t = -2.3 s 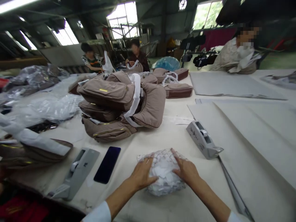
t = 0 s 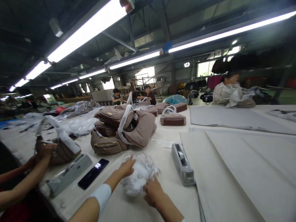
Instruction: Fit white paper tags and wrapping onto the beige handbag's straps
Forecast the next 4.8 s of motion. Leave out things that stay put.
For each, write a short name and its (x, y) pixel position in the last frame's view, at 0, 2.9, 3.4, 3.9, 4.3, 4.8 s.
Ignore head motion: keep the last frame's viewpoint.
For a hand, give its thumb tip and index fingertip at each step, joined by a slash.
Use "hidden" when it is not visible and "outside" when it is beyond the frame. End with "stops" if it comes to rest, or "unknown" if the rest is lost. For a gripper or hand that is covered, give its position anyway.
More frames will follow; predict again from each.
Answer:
clear plastic bag of white paper tags: (138, 174) (141, 160) stops
beige handbag with wrapped strap: (173, 119) hidden (192, 151) (131, 218) outside outside

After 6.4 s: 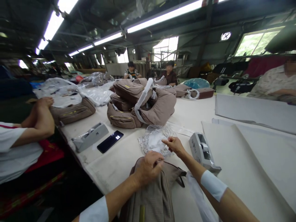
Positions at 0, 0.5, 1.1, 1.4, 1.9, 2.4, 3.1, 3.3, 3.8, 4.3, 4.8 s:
beige handbag with wrapped strap: (152, 197) (151, 199) (151, 199) (151, 206) (145, 199) (135, 176) (139, 192) (141, 186) (138, 188) (134, 182) (131, 179)
small white paper tag: (164, 144) (170, 143) (189, 174) (185, 177) (179, 220) (176, 207) (180, 219) (165, 211) (173, 214) (170, 196) (164, 190)
left hand: (161, 161)/(164, 159) (161, 139)/(163, 137) (192, 167)/(191, 169) (187, 179)/(183, 182) (170, 210)/(170, 214) (179, 210)/(177, 211) (179, 219)/outside (165, 213)/(162, 219) (177, 221)/outside (175, 195)/(172, 200) (168, 189)/(167, 191)
right hand: (162, 140)/(169, 144) (171, 143)/(176, 147) (192, 167)/(193, 175) (182, 178)/(183, 180) (182, 179)/(172, 164) (185, 196)/(175, 181) outside (193, 219)/outside (186, 219)/outside outside (180, 205)/(177, 196)

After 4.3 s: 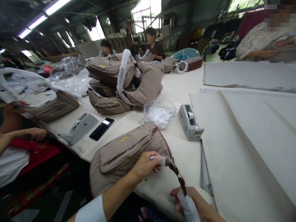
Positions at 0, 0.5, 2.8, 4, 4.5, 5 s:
beige handbag with wrapped strap: (126, 157) (122, 156) (123, 160) (121, 164) stops
left hand: (163, 159)/(161, 163) (157, 156)/(158, 158) (158, 152)/(158, 157) (162, 161)/(163, 161) (164, 163)/(162, 165) (165, 162)/(162, 164)
right hand: (178, 197)/(171, 190) (168, 165)/(166, 159) (163, 155)/(161, 152) (169, 163)/(164, 159) (168, 163)/(163, 160) (167, 163)/(161, 159)

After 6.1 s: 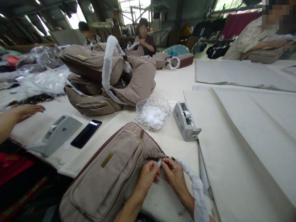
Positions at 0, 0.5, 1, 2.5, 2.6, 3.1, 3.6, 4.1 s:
beige handbag with wrapped strap: (111, 175) (112, 167) (112, 165) (108, 177) stops
small white paper tag: (159, 163) (158, 166) (156, 166) (155, 168) (156, 167) (155, 166) (158, 169) (155, 173)
left hand: (161, 163)/(159, 168) (159, 166)/(158, 169) (158, 166)/(156, 173) (156, 168)/(156, 175) (156, 168)/(156, 174) (157, 167)/(156, 174) (158, 169)/(159, 175) (158, 174)/(158, 179)
right hand: (162, 161)/(160, 162) (197, 162)/(196, 167) (195, 125)/(195, 128) (155, 169)/(160, 175) (156, 168)/(160, 174) (156, 166)/(161, 174) (158, 169)/(157, 173) (161, 168)/(156, 167)

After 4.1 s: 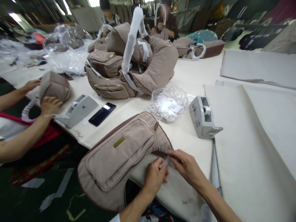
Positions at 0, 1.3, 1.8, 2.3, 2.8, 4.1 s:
small white paper tag: (165, 162) (166, 161) (169, 163) (173, 166) (169, 157) (166, 157)
left hand: (168, 163)/(167, 168) (172, 161)/(169, 162) (166, 159)/(162, 163) (166, 159)/(166, 155) (171, 159)/(168, 155) (170, 153)/(168, 155)
right hand: (173, 159)/(167, 156) (181, 167)/(175, 159) (168, 163)/(165, 159) (174, 159)/(166, 153) (186, 159)/(182, 152) (174, 155)/(170, 155)

